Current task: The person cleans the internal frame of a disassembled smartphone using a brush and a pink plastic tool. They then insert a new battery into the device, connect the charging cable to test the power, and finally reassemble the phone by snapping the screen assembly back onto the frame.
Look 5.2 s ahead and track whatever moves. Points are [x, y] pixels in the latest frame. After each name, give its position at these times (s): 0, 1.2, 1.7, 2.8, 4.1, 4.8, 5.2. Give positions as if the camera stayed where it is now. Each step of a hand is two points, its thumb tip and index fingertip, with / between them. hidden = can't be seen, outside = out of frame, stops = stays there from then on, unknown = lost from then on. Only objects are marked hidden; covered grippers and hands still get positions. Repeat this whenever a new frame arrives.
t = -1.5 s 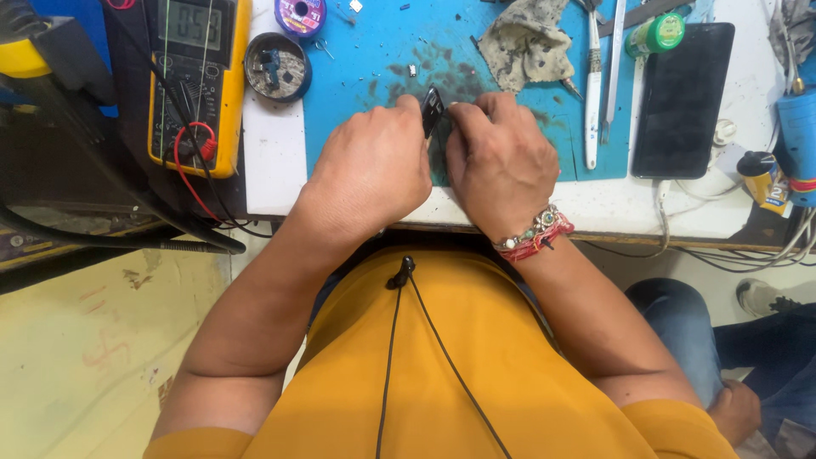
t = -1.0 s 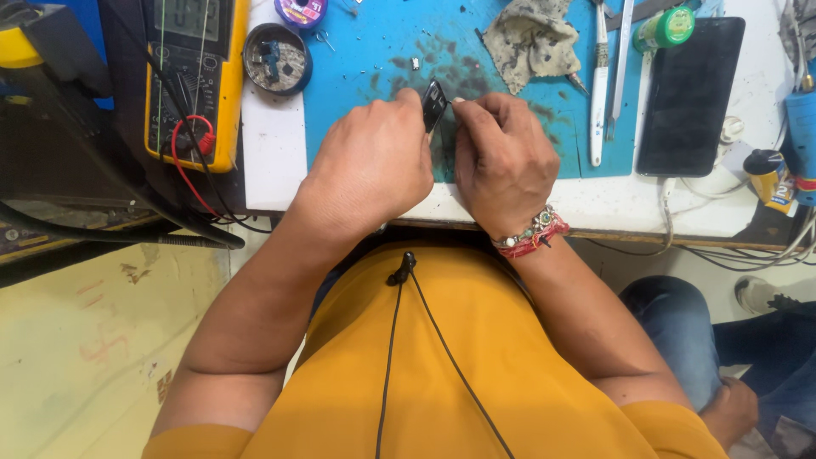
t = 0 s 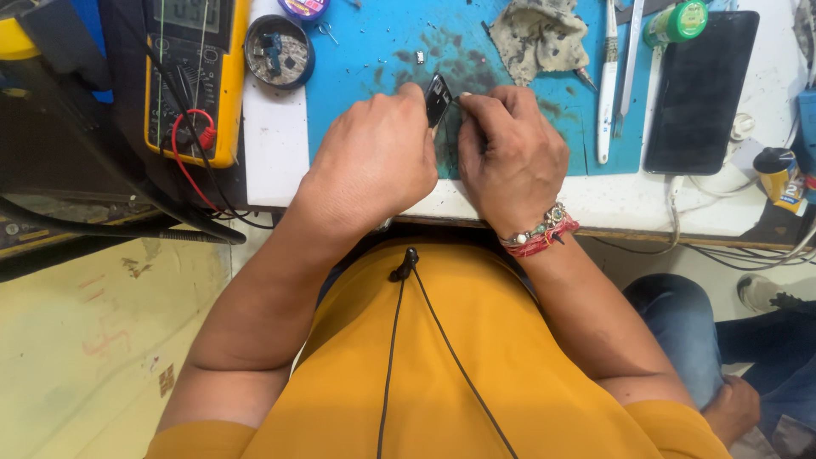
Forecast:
disassembled smartphone frame: [435, 106] [435, 108] [436, 108] [420, 154] [385, 111] [403, 142] [414, 161]
pink utility knife: hidden hidden hidden [508, 160] [656, 50] stops
left hand: [423, 137]/[404, 124] [422, 139]/[406, 127] [423, 138]/[406, 128] [437, 131]/[415, 123] [356, 81]/[370, 52] outside/[571, 396] [401, 161]/[432, 121]
right hand: [469, 118]/[466, 100] [467, 118]/[461, 106] [468, 117]/[462, 108] [476, 149]/[490, 131] [466, 200]/[454, 218] [534, 262]/[513, 232] [476, 223]/[514, 230]

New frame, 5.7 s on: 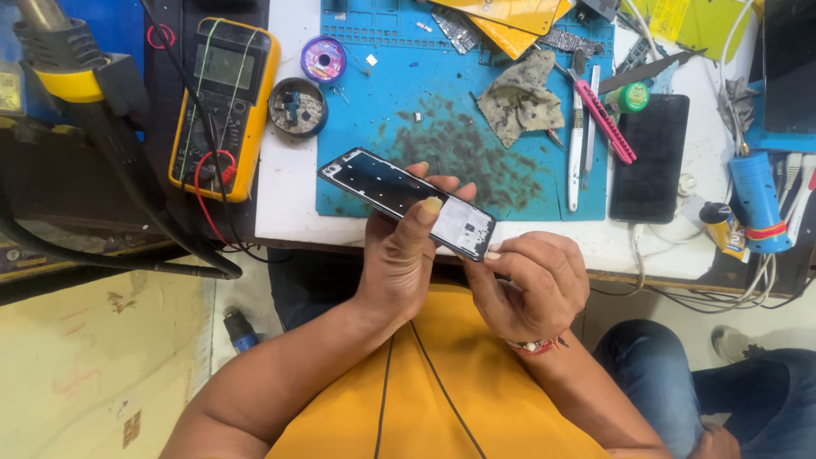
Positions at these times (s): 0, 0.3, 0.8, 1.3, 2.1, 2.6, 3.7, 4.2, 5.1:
disassembled smartphone frame: [408, 201] [404, 202] [393, 187] [389, 178] [398, 178] [399, 180] [423, 187] [435, 196] [414, 174]
left hand: [427, 207]/[422, 168] [434, 205]/[419, 168] [437, 192]/[403, 160] [442, 185]/[396, 150] [433, 179]/[407, 153] [412, 167]/[424, 157] [411, 175]/[451, 164] [408, 188]/[473, 178] [452, 189]/[425, 153]
right hand: [469, 247]/[495, 259] [466, 245]/[489, 256] [463, 225]/[480, 228] [461, 211]/[472, 214] [455, 217]/[480, 223] [463, 218]/[480, 225] [469, 217]/[501, 230] [466, 225]/[495, 248] [456, 213]/[471, 208]

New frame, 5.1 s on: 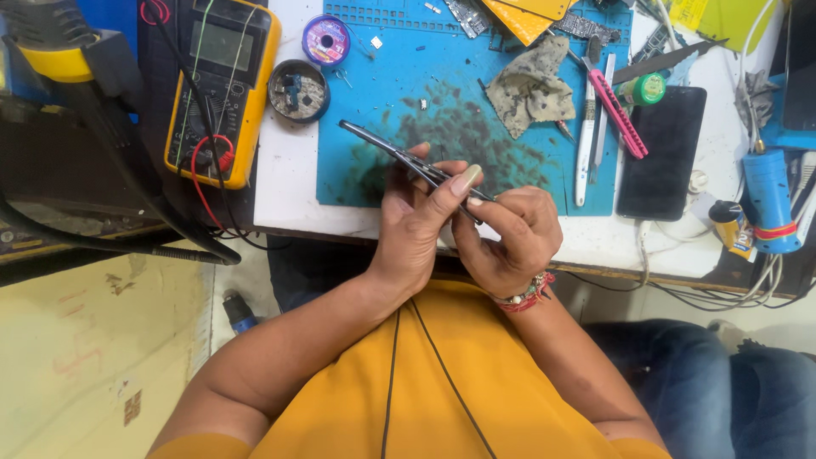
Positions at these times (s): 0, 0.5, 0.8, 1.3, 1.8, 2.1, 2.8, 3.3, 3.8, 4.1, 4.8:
disassembled smartphone frame: [418, 166] [397, 157] [404, 166] [389, 159] [444, 222] [459, 216] [462, 222] [453, 228] [433, 178] [423, 181] [425, 184]
Meetoo replacement screen assembly: [532, 6] [512, 15] [514, 29] [516, 52] [543, 175] [530, 146] [565, 131] [545, 145] [516, 164] [473, 178] [468, 180]
left hand: [457, 182]/[429, 144] [441, 208]/[415, 127] [438, 218]/[425, 134] [407, 210]/[425, 135] [413, 285]/[474, 221] [449, 284]/[486, 205] [450, 293]/[492, 212] [414, 292]/[494, 231] [423, 228]/[466, 171] [429, 232]/[463, 185] [433, 240]/[464, 180]
right hand: [460, 207]/[476, 202] [528, 44]/[545, 15] unknown

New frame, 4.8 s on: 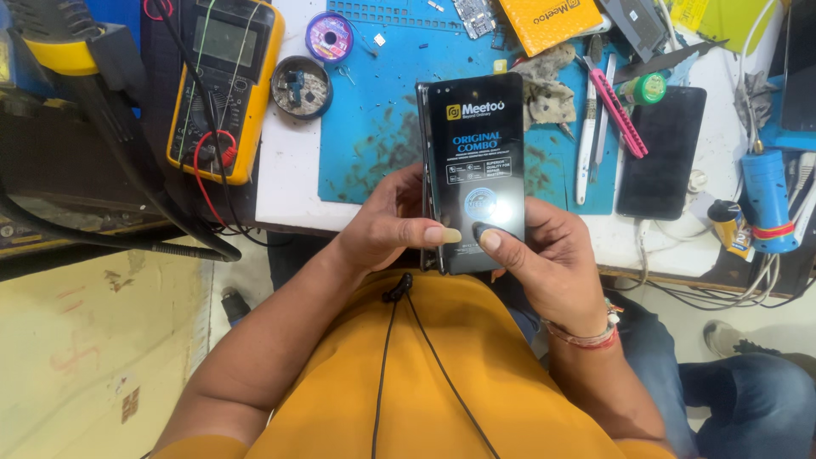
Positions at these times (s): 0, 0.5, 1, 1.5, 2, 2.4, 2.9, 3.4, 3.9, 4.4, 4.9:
disassembled smartphone frame: [428, 179] [426, 178] [418, 170] [425, 159] [449, 151] [434, 161] [454, 177] [466, 186] stops
Meetoo replacement screen assembly: [477, 173] [456, 175] [427, 164] [431, 158] hidden hidden hidden hidden hidden hidden hidden
left hand: [437, 235]/[467, 175] [434, 236]/[476, 173] [430, 218]/[463, 149] [453, 195]/[454, 145] [467, 229]/[478, 163] [417, 205]/[469, 147] [405, 203]/[475, 161] [418, 205]/[480, 172] [421, 203]/[482, 176] [425, 202]/[481, 174] [421, 200]/[488, 180]
right hand: [488, 236]/[479, 216] [464, 243]/[480, 175] [454, 252]/[451, 210] [469, 235]/[471, 203] [528, 210]/[503, 180] [499, 236]/[505, 208] [490, 260]/[507, 222] [495, 268]/[509, 232] [487, 257]/[506, 238] [498, 255]/[512, 245] [491, 269]/[514, 238]

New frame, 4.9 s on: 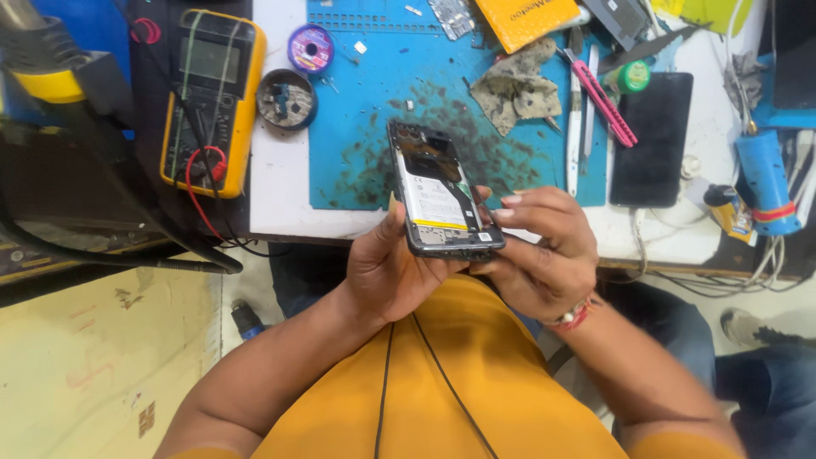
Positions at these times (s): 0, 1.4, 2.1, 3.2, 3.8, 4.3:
disassembled smartphone frame: [442, 189] [467, 215] [464, 191] [447, 153] [457, 201] [456, 202]
Meetoo replacement screen assembly: hidden [469, 221] [465, 194] [452, 162] [457, 205] [456, 207]
left hand: [393, 205]/[464, 180] [438, 225]/[455, 201] [430, 198]/[435, 162] [422, 186]/[424, 161] [420, 213]/[426, 193] [416, 214]/[419, 197]
right hand: [473, 269]/[493, 238] [473, 227]/[481, 194] [475, 193]/[490, 157] [465, 185]/[472, 159] [511, 213]/[529, 189] [511, 224]/[530, 195]

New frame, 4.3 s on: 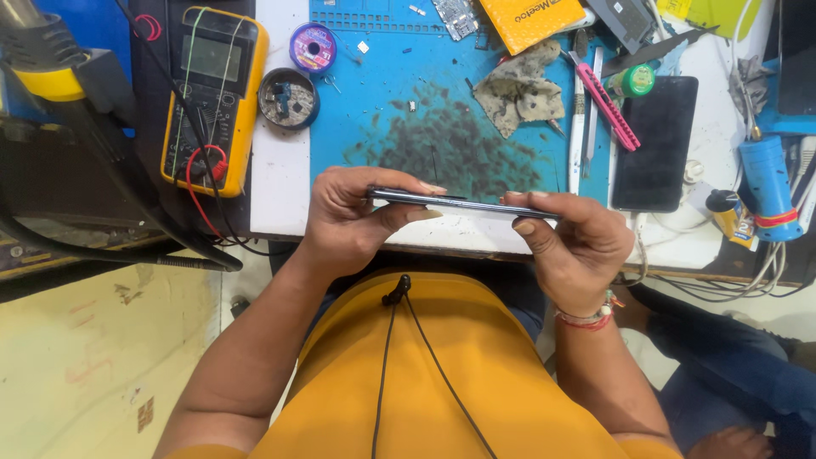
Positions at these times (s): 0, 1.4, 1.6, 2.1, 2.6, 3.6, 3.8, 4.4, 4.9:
disassembled smartphone frame: [464, 201] [446, 197] [443, 201] [437, 201] [439, 206] [433, 205] [430, 197] [417, 211] [416, 208]
Meetoo replacement screen assembly: [464, 207] [444, 199] [440, 201] [437, 201] [438, 206] [433, 205] [432, 197] [419, 210] [419, 208]
left hand: [424, 213]/[428, 196] [435, 186]/[442, 165] [434, 190]/[441, 168] [435, 187]/[444, 165] [431, 196]/[438, 170] [430, 197]/[439, 172] [419, 183]/[438, 159] [337, 144]/[455, 183] [339, 146]/[449, 172]
right hand: [517, 224]/[537, 197] [469, 218]/[489, 185] [468, 219]/[484, 187] [462, 223]/[481, 180] [462, 235]/[485, 199] [462, 230]/[478, 189] [458, 229]/[464, 202] [449, 237]/[439, 224] [446, 232]/[437, 220]

